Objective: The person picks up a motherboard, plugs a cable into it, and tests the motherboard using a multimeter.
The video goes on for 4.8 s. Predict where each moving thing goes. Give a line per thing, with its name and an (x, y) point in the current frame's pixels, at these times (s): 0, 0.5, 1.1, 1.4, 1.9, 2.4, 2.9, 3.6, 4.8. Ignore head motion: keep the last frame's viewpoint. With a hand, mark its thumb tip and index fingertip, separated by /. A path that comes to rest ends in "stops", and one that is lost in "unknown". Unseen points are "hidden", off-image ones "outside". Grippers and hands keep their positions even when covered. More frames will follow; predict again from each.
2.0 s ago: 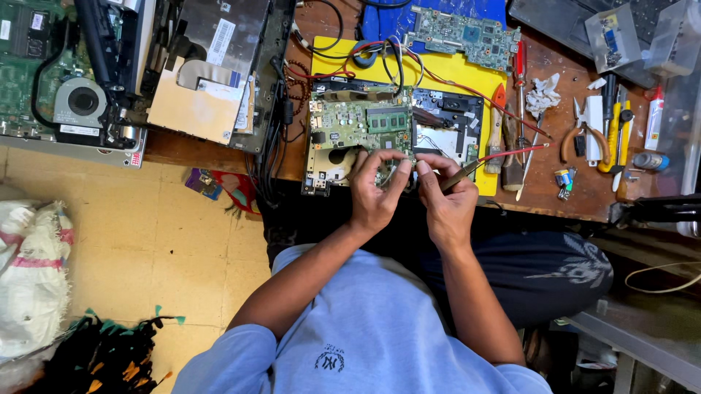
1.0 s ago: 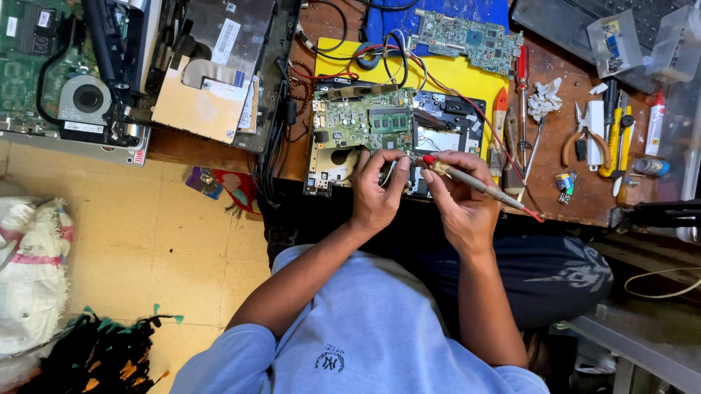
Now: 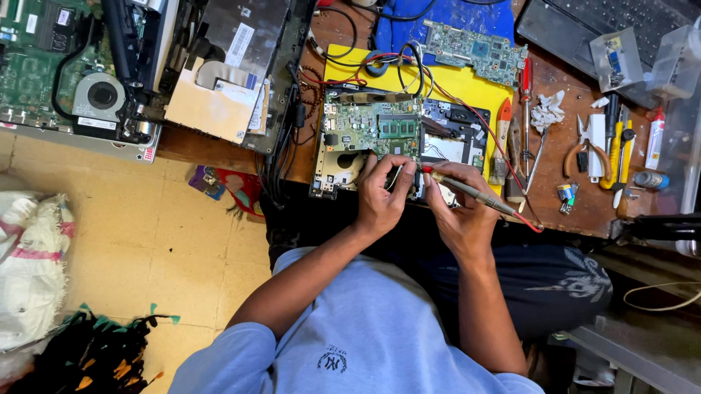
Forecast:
multimeter probe with red lead: (469, 190) (467, 193) (465, 193) (466, 191) (471, 190) (480, 188) (505, 182) (504, 186) (458, 127)
left hand: (412, 165)/(413, 168) (411, 166)/(412, 169) (411, 166)/(411, 169) (411, 166)/(411, 169) (412, 166)/(413, 169) (412, 166)/(413, 170) (411, 165)/(414, 169) (413, 166)/(415, 168) (400, 171)/(405, 181)
right hand: (425, 174)/(436, 170) (425, 174)/(437, 172) (427, 174)/(435, 173) (427, 175)/(436, 174) (428, 175)/(437, 173) (435, 175)/(445, 171) (473, 172)/(474, 174) (465, 186)/(463, 184) (398, 147)/(453, 141)

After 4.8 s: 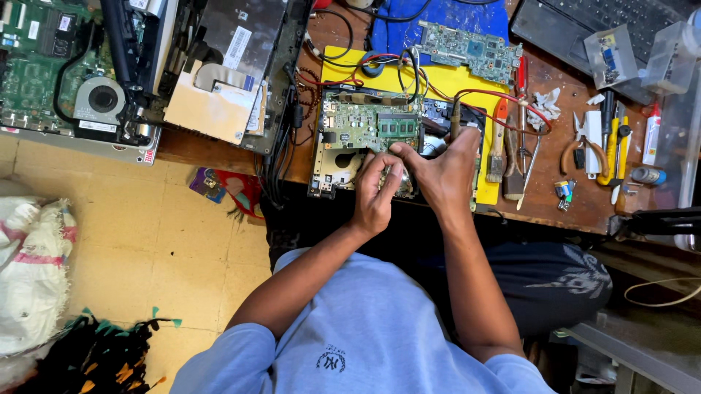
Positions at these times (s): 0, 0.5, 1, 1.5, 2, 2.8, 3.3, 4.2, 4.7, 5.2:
green laptop motherboard with RAM stick: (378, 129) (378, 130) (379, 130) (378, 130) (379, 130) (379, 128) (392, 116) stops
left hand: (397, 168)/(402, 178) (396, 167)/(401, 178) (396, 167)/(401, 178) (395, 166)/(401, 175) (395, 165)/(400, 173) (394, 165)/(400, 173) (401, 147)/(408, 155) (394, 145)/(401, 155) stops
right hand: (395, 144)/(450, 138) (393, 146)/(445, 139) (391, 146)/(434, 140) (394, 145)/(435, 145) (393, 146)/(435, 146) (394, 145)/(434, 145) (407, 132)/(444, 138) (401, 137)/(440, 140) stops

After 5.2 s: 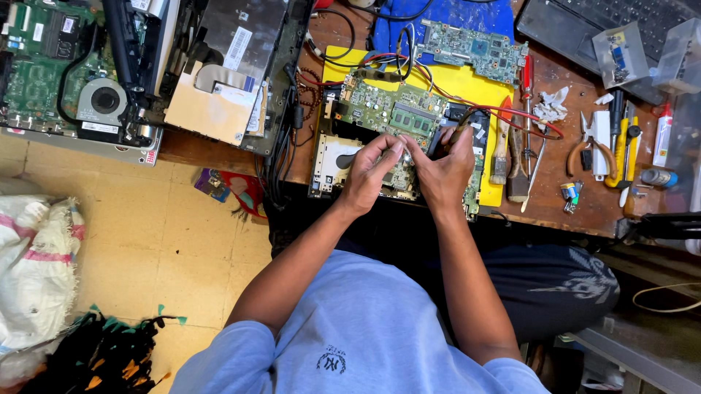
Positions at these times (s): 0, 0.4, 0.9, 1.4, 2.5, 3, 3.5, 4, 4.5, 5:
multimeter probe with red lead: (459, 129) (459, 129) (458, 128) (458, 129) (451, 179) (446, 186) (432, 196) (431, 198) (445, 192) (448, 170)
left hand: (397, 147)/(403, 158) (393, 146)/(398, 161) (386, 144)/(394, 157) (388, 144)/(397, 154) (382, 141)/(392, 147) stops
right hand: (403, 140)/(444, 146) (402, 140)/(445, 145) (401, 140)/(445, 145) (400, 138)/(445, 144) (427, 158)/(425, 165) (425, 165)/(424, 173) (411, 172)/(411, 172) (412, 173)/(413, 174) (426, 166)/(423, 172) (420, 153)/(420, 163)

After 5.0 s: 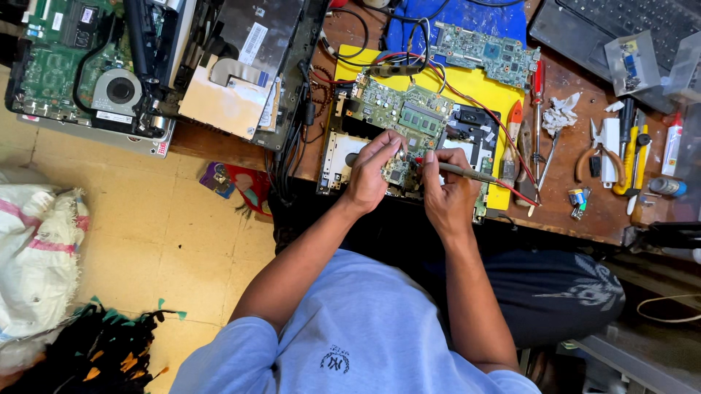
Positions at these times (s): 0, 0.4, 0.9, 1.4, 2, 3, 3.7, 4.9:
multimeter probe with red lead: (459, 171) (455, 171) (454, 169) (454, 171) (454, 171) (459, 171) (449, 160) (474, 147)
right hand: (431, 153)/(430, 163) (429, 153)/(428, 162) (425, 152)/(426, 160) (427, 151)/(427, 160) (424, 152)/(424, 161) (432, 151)/(428, 160) (420, 142)/(419, 155) (471, 131)/(449, 120)

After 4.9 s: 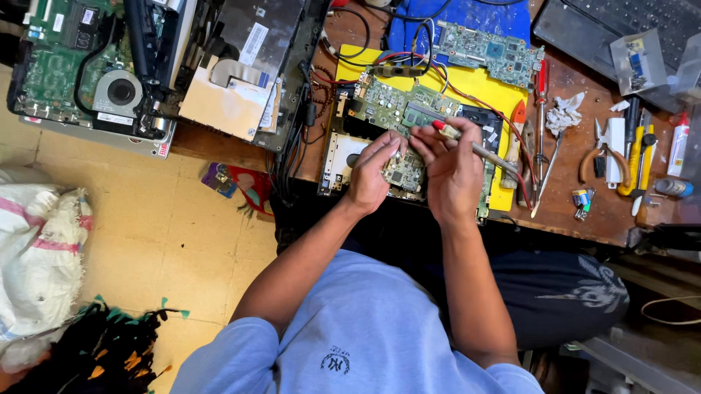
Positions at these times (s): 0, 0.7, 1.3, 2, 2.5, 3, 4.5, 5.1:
multimeter probe with red lead: (474, 148) (457, 142) (458, 143) (458, 143) (458, 143) (479, 134) (455, 129) (455, 129)
right hand: (471, 132)/(450, 120) (454, 131)/(430, 115) (454, 130)/(430, 114) (455, 130)/(431, 114) (454, 129)/(430, 118) (428, 137)/(458, 133) (403, 132)/(431, 142) (400, 131)/(430, 143)

